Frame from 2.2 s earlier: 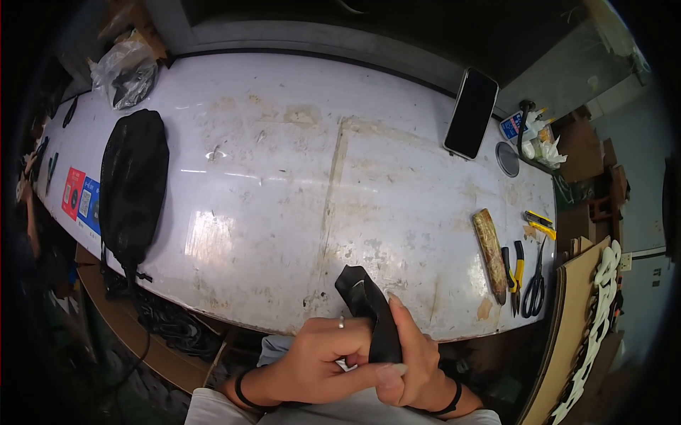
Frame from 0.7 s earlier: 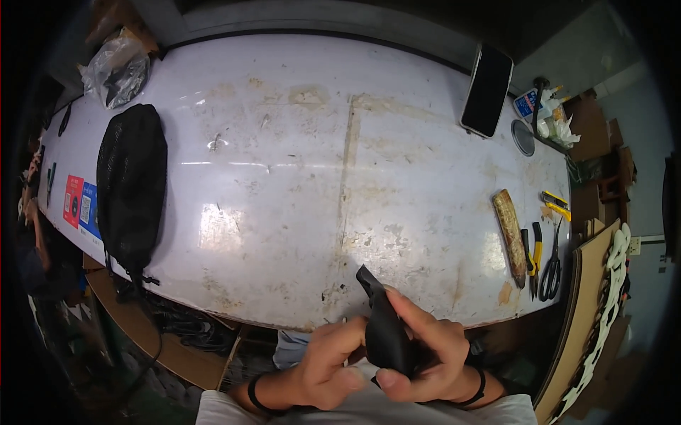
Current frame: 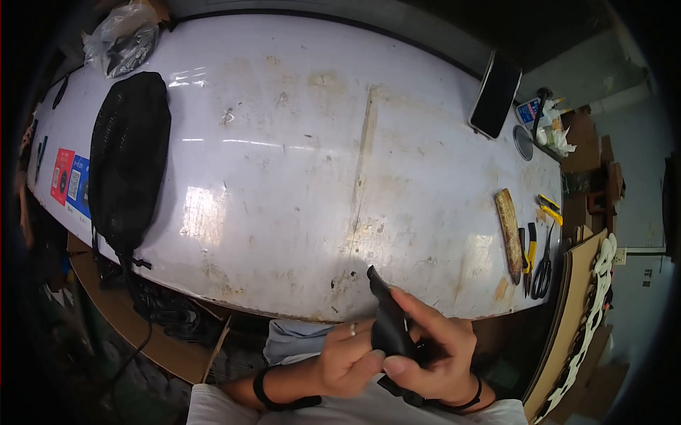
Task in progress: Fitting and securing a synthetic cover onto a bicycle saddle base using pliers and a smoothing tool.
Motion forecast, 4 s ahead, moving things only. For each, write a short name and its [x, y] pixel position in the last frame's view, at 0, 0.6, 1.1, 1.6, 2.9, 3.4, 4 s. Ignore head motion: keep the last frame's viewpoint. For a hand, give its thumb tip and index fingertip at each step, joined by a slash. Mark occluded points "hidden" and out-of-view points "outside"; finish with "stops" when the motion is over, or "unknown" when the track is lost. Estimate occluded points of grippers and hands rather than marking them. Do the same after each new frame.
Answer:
black bicycle saddle with synthetic cover: [392, 329] [374, 330] [447, 335] [454, 327] [465, 303] [437, 278] [415, 273]
left hand: [387, 355]/[396, 342] [353, 343]/[370, 347] [390, 383]/[418, 370] [418, 375]/[413, 370] [432, 371]/[435, 356] [395, 359]/[397, 350] [405, 358]/[382, 345]
right hand: [381, 362]/[396, 287] [356, 373]/[383, 293] [406, 402]/[456, 339] [411, 393]/[493, 310] [404, 393]/[499, 312] [391, 357]/[481, 284] [378, 352]/[417, 244]

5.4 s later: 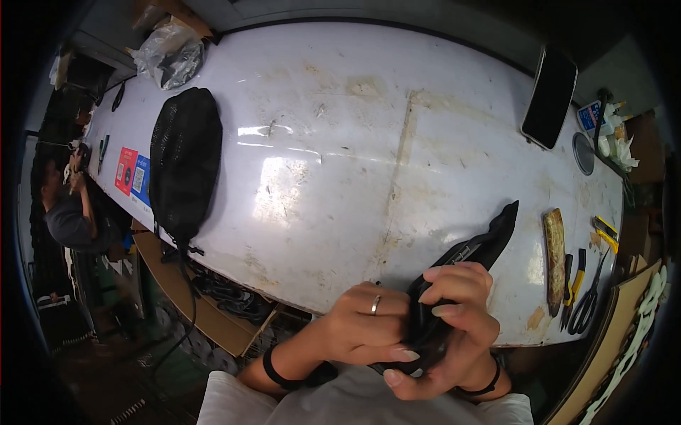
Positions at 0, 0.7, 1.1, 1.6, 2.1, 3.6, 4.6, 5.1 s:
black bicycle saddle with synthetic cover: [438, 289] [454, 300] [456, 301] [453, 289] [445, 296] [445, 292] [486, 308] [513, 294]
left hand: [415, 351]/[386, 340] [431, 341]/[429, 324] [426, 335]/[421, 327] [431, 351]/[436, 331] [412, 377]/[404, 345] [427, 334]/[420, 329] [460, 340]/[451, 341] [480, 334]/[473, 331]
right hand: [387, 362]/[435, 308] [400, 379]/[468, 302] [400, 381]/[479, 291] [401, 374]/[477, 299] [394, 376]/[476, 291] [391, 361]/[444, 301] [414, 356]/[480, 305] [444, 361]/[534, 311]

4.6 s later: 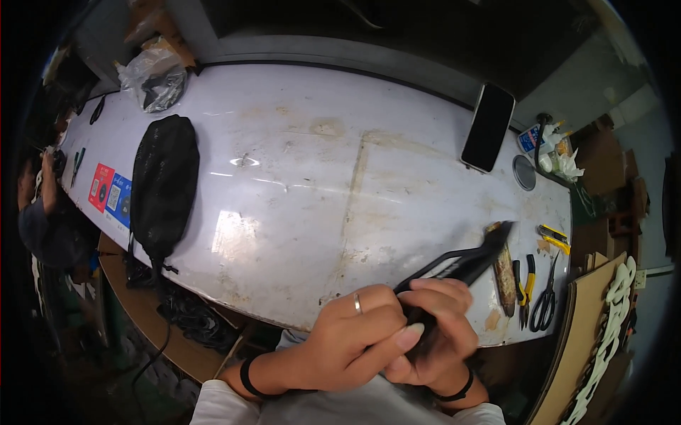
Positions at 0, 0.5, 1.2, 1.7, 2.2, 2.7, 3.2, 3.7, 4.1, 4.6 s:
black bicycle saddle with synthetic cover: [431, 297] [456, 288] [471, 281] [464, 293] [452, 304] [415, 279] [401, 302] [387, 295] [385, 289] [385, 288]
tan-handled smoothing tool: [503, 272] [503, 272] [503, 272] [503, 272] [503, 272] [503, 272] [499, 259] [467, 391] [455, 392] [445, 390]
left hand: [411, 326]/[404, 329] [433, 326]/[426, 325] [440, 340]/[414, 337] [426, 330]/[410, 342] [393, 306]/[393, 306] [401, 308]/[397, 264] [377, 339]/[414, 287] [377, 344]/[394, 310] [392, 331]/[393, 319] [398, 328]/[399, 322]
right hand: [375, 349]/[423, 293] [403, 353]/[475, 296] [402, 357]/[492, 302] [386, 357]/[436, 313] [414, 354]/[475, 339] [498, 311]/[521, 286] [493, 287]/[515, 261] [427, 392]/[446, 375] [412, 391]/[434, 375] [407, 390]/[425, 385]

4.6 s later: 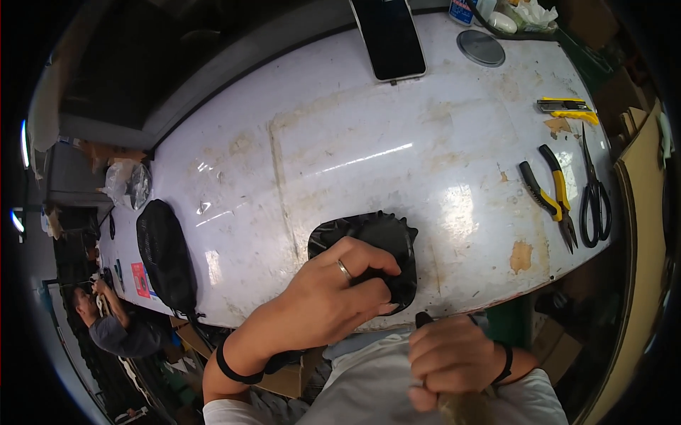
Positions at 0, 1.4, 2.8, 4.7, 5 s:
tan-handled smoothing tool: [452, 380] [438, 358] [471, 371] [417, 379] [442, 370]
left hand: [387, 310]/[378, 304] [379, 323]/[387, 314] [359, 329]/[358, 326] [382, 322]/[381, 319] [378, 324]/[378, 325]
right hand: [401, 385]/[427, 375] [409, 390]/[430, 376] [434, 408]/[453, 386] [381, 406]/[407, 394] [406, 404]/[424, 386]

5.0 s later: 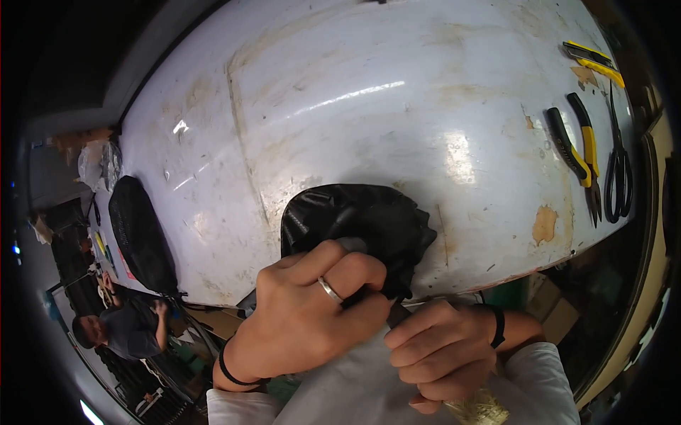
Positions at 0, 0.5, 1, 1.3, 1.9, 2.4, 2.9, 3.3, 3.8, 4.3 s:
black bicycle saddle with synthetic cover: [343, 246] [340, 252] [337, 249] [337, 250] [317, 252] [310, 253] [320, 265] [330, 268] [312, 247] [325, 241]
tan-handled smoothing tool: [447, 367] [455, 358] [449, 373] [455, 361] [472, 376] [476, 372] [470, 366] [466, 364] stops
left hand: [370, 303]/[369, 308] [359, 321]/[370, 313] [364, 314]/[365, 302] [371, 308]/[376, 295] [367, 293]/[353, 248] [361, 315]/[340, 299] [359, 332]/[348, 312] [360, 345]/[361, 313] [364, 311]/[353, 275] [372, 308]/[361, 293]
right hand: [405, 401]/[425, 380] [421, 400]/[436, 374] [423, 408]/[437, 383] [417, 398]/[434, 373] [429, 406]/[448, 383] [426, 391]/[447, 373] [401, 380]/[443, 359] [397, 377]/[439, 362] [404, 374]/[440, 362] [398, 378]/[438, 360]

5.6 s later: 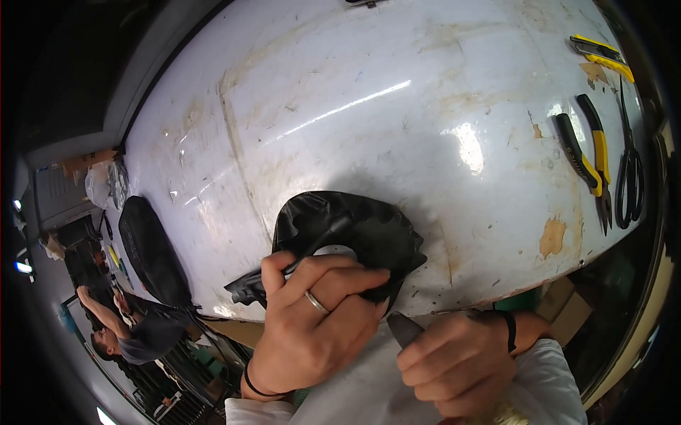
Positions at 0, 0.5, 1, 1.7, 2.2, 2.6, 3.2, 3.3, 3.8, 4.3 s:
black bicycle saddle with synthetic cover: [332, 251] [336, 254] [331, 255] [335, 270] [351, 283] [348, 274] [348, 263] [350, 264] [349, 267] [349, 259]
tan-handled smoothing tool: [458, 377] [459, 370] [487, 374] [471, 373] [484, 383] [477, 375] [451, 379] [454, 374] [465, 371] [453, 371]
left hand: [375, 307]/[359, 318] [372, 309]/[364, 320] [386, 321]/[371, 280] [377, 307]/[382, 304] [401, 339]/[386, 309] [389, 317]/[394, 302] [378, 304]/[392, 298] [378, 305]/[392, 300] [377, 323]/[385, 308] [378, 322]/[383, 314]
right hand: [429, 417]/[439, 391] [433, 412]/[448, 383] [453, 421]/[468, 385] [420, 398]/[447, 383] outside/[469, 395] [432, 413]/[462, 386] [423, 416]/[445, 386] [432, 412]/[455, 383] [445, 412]/[459, 383] [423, 410]/[442, 387]

